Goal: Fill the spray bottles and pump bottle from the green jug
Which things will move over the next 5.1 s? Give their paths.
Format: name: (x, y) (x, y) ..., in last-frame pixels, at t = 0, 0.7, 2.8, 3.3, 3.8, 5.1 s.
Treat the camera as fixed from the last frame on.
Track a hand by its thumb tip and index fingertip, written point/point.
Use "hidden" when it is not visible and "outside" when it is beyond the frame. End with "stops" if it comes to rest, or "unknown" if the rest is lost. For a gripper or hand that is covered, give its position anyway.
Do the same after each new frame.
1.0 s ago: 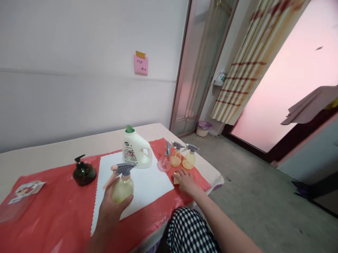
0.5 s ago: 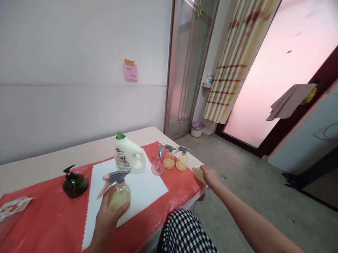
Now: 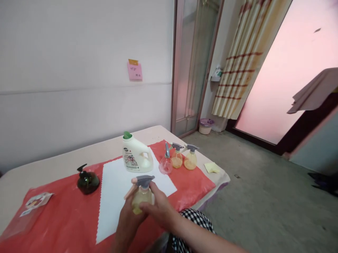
yellow spray bottle with pink trigger: (142, 200) (185, 175) stops
dark green round bottle: (88, 183) (88, 183) (138, 181) (167, 176) (166, 180) (166, 180)
black pump head with tube: (82, 169) (82, 169) (135, 168) (168, 164) (167, 167) (167, 167)
left hand: (147, 202)/(138, 187) (133, 203)/(130, 192) (144, 188)/(134, 173) (172, 183)/(163, 167) (142, 183)/(135, 180) (124, 211)/(130, 203)
right hand: (144, 201)/(143, 181) (183, 169)/(187, 167) outside unknown

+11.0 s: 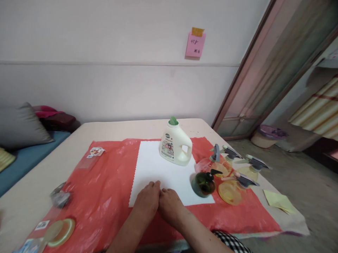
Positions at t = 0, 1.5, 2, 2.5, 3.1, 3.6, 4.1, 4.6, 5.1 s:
pale jug with green spout: (175, 144) (172, 145) (158, 146) stops
left hand: (156, 189)/(160, 185) (156, 187)/(158, 184) (155, 187)/(157, 183) (155, 187)/(158, 183) (162, 183)/(157, 195) (164, 189)/(159, 206) (159, 185)/(143, 163) (156, 188)/(142, 164) (158, 188)/(143, 164)
right hand: (158, 201)/(152, 195) (181, 142)/(184, 141) (160, 146)/(163, 145) (166, 162)/(170, 158) (171, 172)/(173, 188) (163, 196)/(162, 208) (172, 182)/(177, 158) (172, 184)/(175, 159) (171, 184)/(173, 159)

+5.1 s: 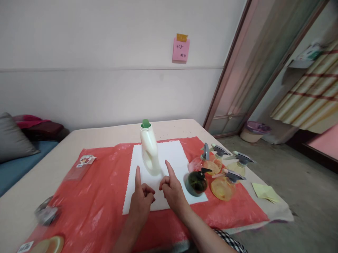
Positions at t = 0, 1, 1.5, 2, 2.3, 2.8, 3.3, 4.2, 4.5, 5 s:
dark green round bottle: (196, 183) (196, 183) (196, 183) (196, 183) (196, 183) (196, 183) (192, 184) (167, 196) (162, 184) (167, 192)
black pump head with tube: (204, 171) (204, 171) (204, 171) (204, 171) (204, 171) (204, 171) (200, 171) (181, 161) (181, 158) (182, 162)
pale jug with green spout: (150, 148) (150, 148) (150, 152) (151, 161) (142, 171) (139, 171) stops
left hand: (151, 193)/(136, 170) (149, 184)/(136, 171) (147, 175)/(138, 167) unknown
right hand: (164, 187)/(165, 161) (158, 175)/(161, 156) (152, 179)/(149, 165) (152, 189)/(143, 182) (161, 182)/(154, 177) (175, 185)/(171, 181) (192, 173)/(195, 171) (177, 173)/(175, 160) (176, 165)/(176, 155) (177, 171)/(176, 160)

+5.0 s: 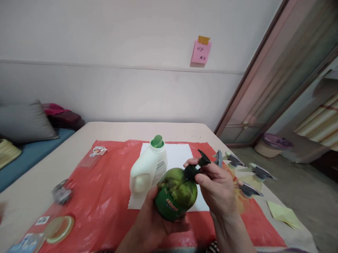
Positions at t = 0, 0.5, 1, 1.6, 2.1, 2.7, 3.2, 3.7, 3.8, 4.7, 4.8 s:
dark green round bottle: (176, 193) (171, 188) (167, 187) (165, 189) (141, 176) (135, 151) (137, 145) (138, 142) (138, 141) (140, 135) (140, 134)
black pump head with tube: (198, 165) (197, 162) (192, 163) (231, 158) (175, 174) (174, 181) (175, 183) stops
left hand: (157, 186)/(176, 189) (170, 202)/(158, 177) (154, 188)/(157, 171) (152, 182)/(166, 185) (128, 176)/(136, 169) (132, 150)/(125, 144) (135, 143)/(125, 138) (139, 138)/(127, 132) (139, 138)/(127, 130) (142, 133)/(127, 124) (142, 132)/(128, 122)
right hand: (194, 173)/(192, 161) (193, 168)/(192, 159) (188, 167)/(188, 159) (237, 157)/(235, 152) (180, 174)/(173, 174) (180, 184)/(174, 183) (179, 185)/(175, 185) (172, 187)/(174, 183) stops

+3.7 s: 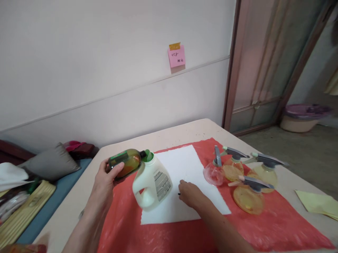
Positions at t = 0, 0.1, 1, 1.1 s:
left hand: (124, 161)/(117, 156) (124, 161)/(117, 155) (124, 156)/(115, 150) (123, 156)/(115, 149)

